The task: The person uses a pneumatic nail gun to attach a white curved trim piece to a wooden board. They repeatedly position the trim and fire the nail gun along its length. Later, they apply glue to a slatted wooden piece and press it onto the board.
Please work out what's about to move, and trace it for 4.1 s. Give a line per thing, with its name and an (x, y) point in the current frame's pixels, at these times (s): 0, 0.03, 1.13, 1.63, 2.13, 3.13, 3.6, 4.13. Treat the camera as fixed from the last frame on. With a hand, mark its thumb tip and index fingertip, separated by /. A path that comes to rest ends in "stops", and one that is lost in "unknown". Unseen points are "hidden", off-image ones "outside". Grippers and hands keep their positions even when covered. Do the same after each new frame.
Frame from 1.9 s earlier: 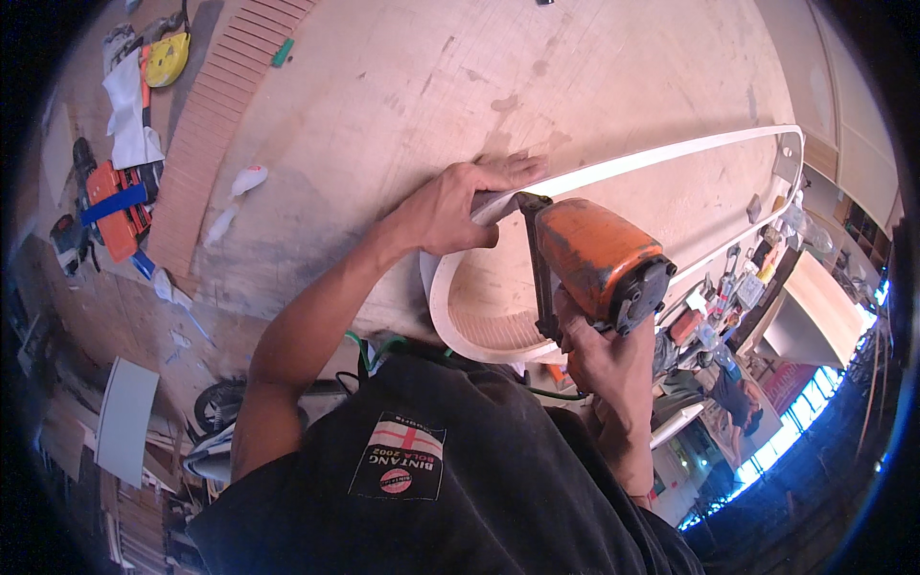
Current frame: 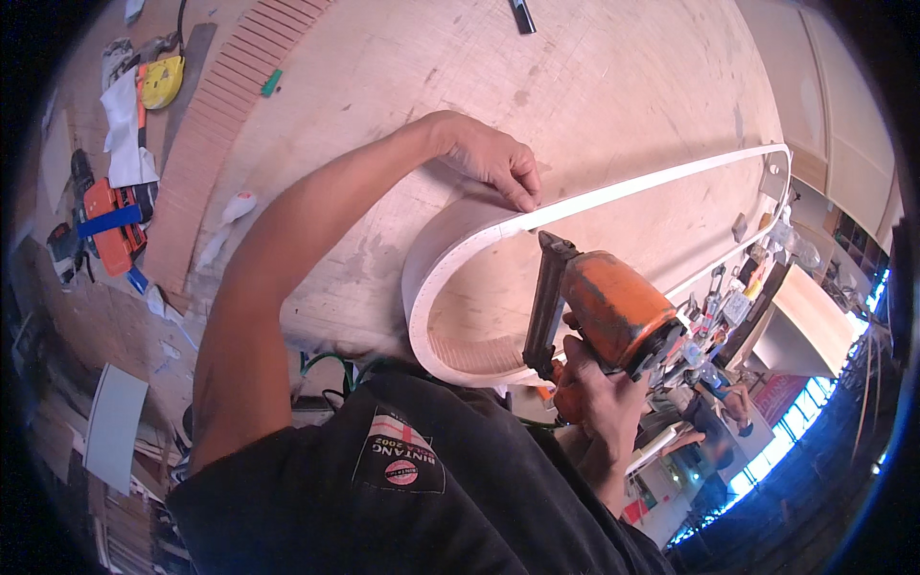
orange pneumatic nail gun: (604, 316) (605, 315) (593, 290) (591, 289) (586, 293) (582, 296) (574, 297) (569, 294)
left hand: (534, 218)/(523, 222) (532, 218)/(522, 222) (515, 213)/(524, 210) (507, 209)/(520, 201) stops
right hand: (572, 348)/(593, 312) (571, 348)/(592, 313) (562, 328)/(582, 294) (559, 325)/(579, 292) (552, 328)/(574, 293) (550, 336)/(570, 303) (543, 339)/(562, 306) (541, 345)/(554, 311)

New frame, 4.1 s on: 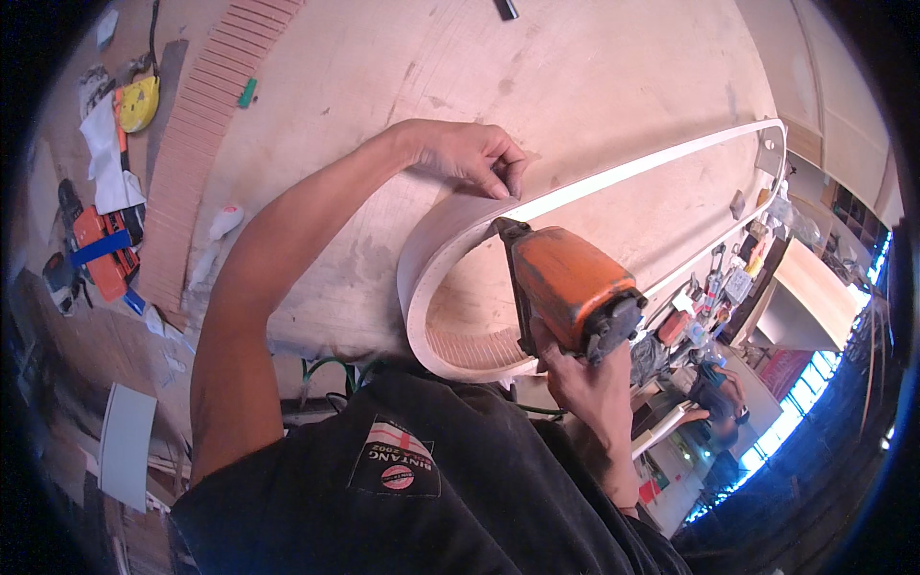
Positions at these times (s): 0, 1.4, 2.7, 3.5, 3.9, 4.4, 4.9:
orange pneumatic nail gun: (566, 292) (615, 420) (589, 393) (429, 353) (351, 201) (363, 187) (336, 191)
white oval wooden frame: (611, 177) (620, 152) (617, 153) (645, 159) (645, 159) (645, 159) (624, 160)
left hand: (501, 209)/(510, 198) (474, 160)/(458, 136) (451, 153)/(424, 109) (352, 377)/(350, 374) (340, 333)/(342, 323) (355, 306)/(353, 302) (375, 319)/(362, 286)
right hand: (540, 346)/(552, 310) (620, 410)/(628, 397) (594, 386)/(599, 373) (420, 358)/(426, 336) (337, 187)/(351, 157) (391, 182)/(405, 185) (421, 306)/(446, 290)

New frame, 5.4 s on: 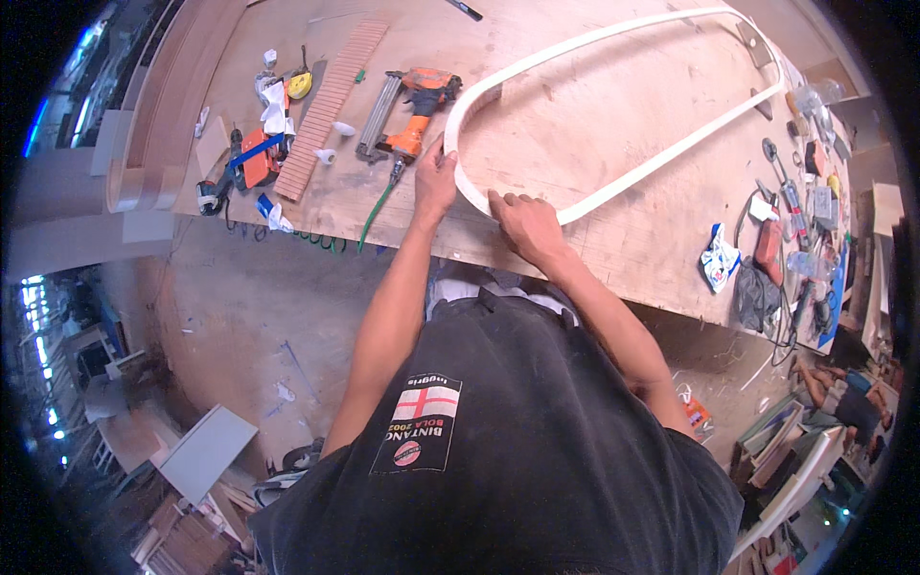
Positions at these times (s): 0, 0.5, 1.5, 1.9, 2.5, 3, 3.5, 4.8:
white oval wooden frame: (568, 46) (544, 43) (596, 38) stops
slatted wooden strip: (325, 109) (325, 109) (325, 109) (325, 109) (325, 109) (325, 109) (390, 119) (549, 307)
left hand: (453, 153)/(448, 135) (448, 172)/(452, 172) (561, 239)/(569, 248) (403, 244)/(418, 265) (330, 352)/(340, 352) (326, 357)/(328, 356) (312, 218)/(305, 215) (408, 297)/(417, 262)
right hand: (507, 216)/(497, 189) (599, 226)/(596, 220) (621, 271)/(617, 272) (464, 269)/(462, 255) (306, 271)/(296, 253) (366, 25)/(373, 17) (403, 28)/(430, 15) (713, 344)/(717, 331)

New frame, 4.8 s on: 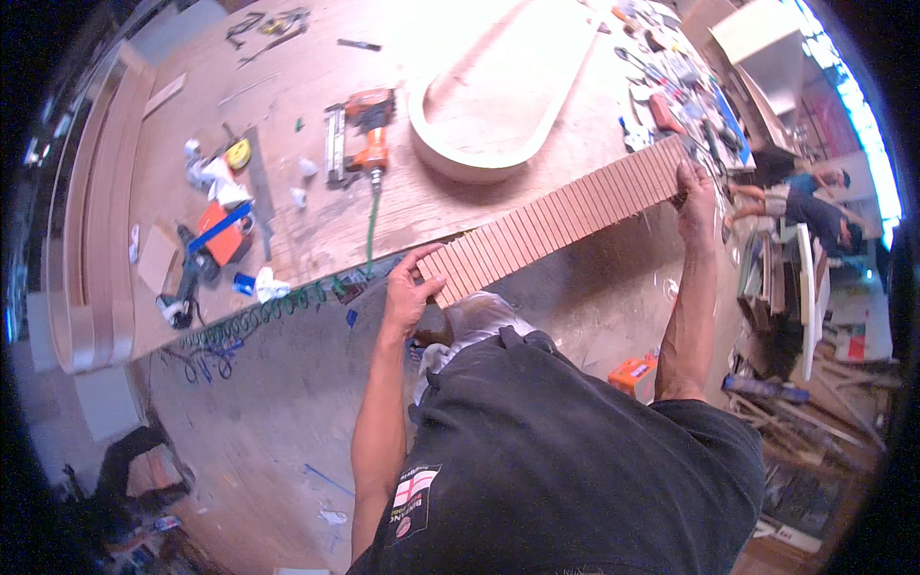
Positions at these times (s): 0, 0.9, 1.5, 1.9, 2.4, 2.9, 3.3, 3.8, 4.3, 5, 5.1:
slatted wooden strip: (558, 218) (518, 199) (524, 187) (573, 178) (587, 178) (578, 171) (600, 169) (644, 172) (641, 158) stops
blue and white glue pouch: (635, 137) (631, 130) (701, 173) (744, 198) (745, 221) (759, 243) (766, 280) (755, 269) (724, 216) (723, 184) (724, 188)
left hand: (443, 279)/(433, 245) (474, 252)/(457, 244) (467, 220)/(450, 207) (495, 180)/(485, 167) (502, 188)/(485, 177) (496, 179)/(471, 165) (557, 169)/(520, 159) (624, 190)/(614, 166) (517, 223)/(487, 213) (503, 194)/(490, 195) (513, 185)/(506, 189)
right hand: (678, 161)/(673, 157) (612, 143)/(623, 129) (702, 177)/(685, 164) (737, 204)/(723, 188) (739, 229)/(726, 210) (746, 242)/(741, 226) (754, 280)/(748, 269) (752, 274)/(735, 263) (727, 218)/(707, 209) (709, 196)/(694, 181) (708, 196)/(696, 184)

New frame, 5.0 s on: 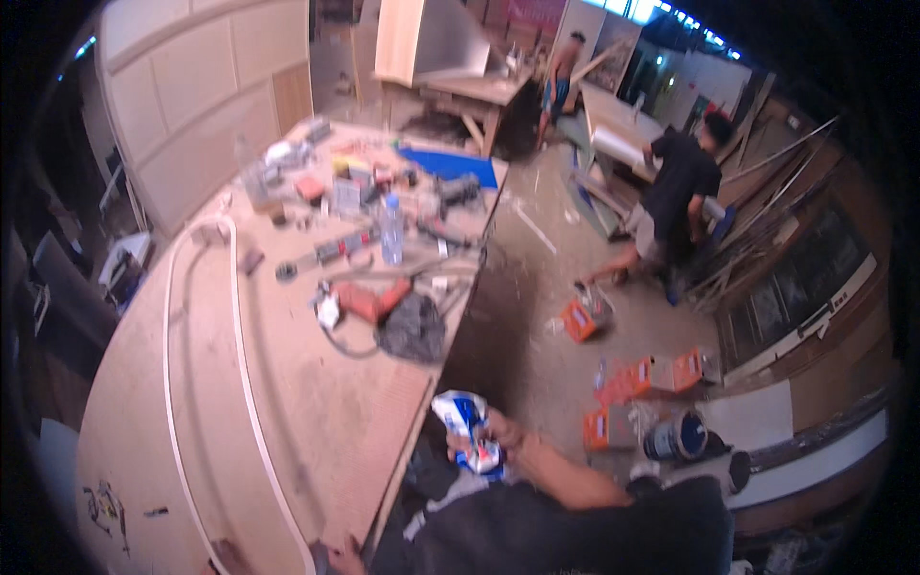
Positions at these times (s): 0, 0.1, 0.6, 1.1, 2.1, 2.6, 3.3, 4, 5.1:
slatted wooden strip: (377, 460) (377, 460) (377, 460) (377, 460) (373, 482) (374, 473) (375, 470) (379, 461) (381, 462)
blue and white glue pouch: (469, 431) (473, 435) (481, 429) (463, 439) (371, 524) (378, 499) (405, 426) (433, 363) (368, 529)
left hand: (344, 540)/(339, 539) (340, 536)/(341, 530) (331, 526)/(340, 517) (328, 533)/(342, 518) (329, 530)/(347, 504) stops
right hand: (472, 437)/(446, 422) (470, 439)/(449, 421) (474, 427)/(456, 412) (447, 436)/(435, 425) (357, 525)/(362, 513) (363, 499)/(370, 486) (388, 425)/(400, 414) (419, 359)/(434, 347) (365, 527)/(371, 513)

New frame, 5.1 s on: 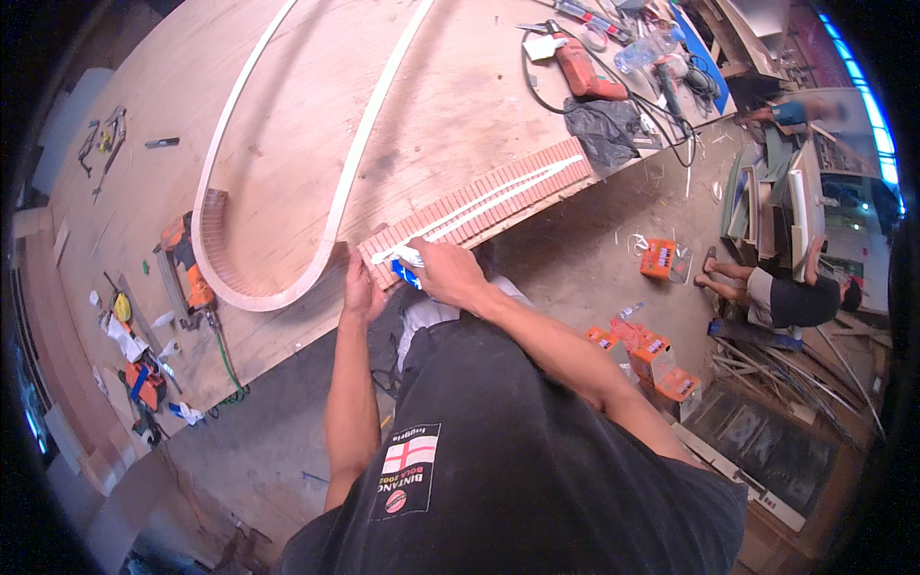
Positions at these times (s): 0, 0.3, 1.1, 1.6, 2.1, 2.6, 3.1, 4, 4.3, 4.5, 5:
blue and white glue pouch: (408, 264) (501, 216) (552, 83) (503, 96) (512, 94) stops
left hand: (351, 243)/(386, 226) (352, 249)/(386, 235) (359, 336)/(368, 325) (423, 425)/(429, 423) (400, 388)/(388, 387) (278, 386)/(275, 386) (174, 400)/(175, 399) (192, 404)/(169, 403) (176, 415)/(161, 411) (178, 425)/(168, 416) (389, 379)/(387, 368)
right hand: (405, 261)/(420, 250) (502, 198)/(492, 180) (542, 86)/(534, 64) (502, 102)/(503, 74) (523, 107)/(524, 70) (520, 149)/(516, 131) (294, 309)/(270, 307) (258, 343)/(236, 314) (288, 353)/(279, 332) (296, 364)/(290, 345) (409, 385)/(409, 367)

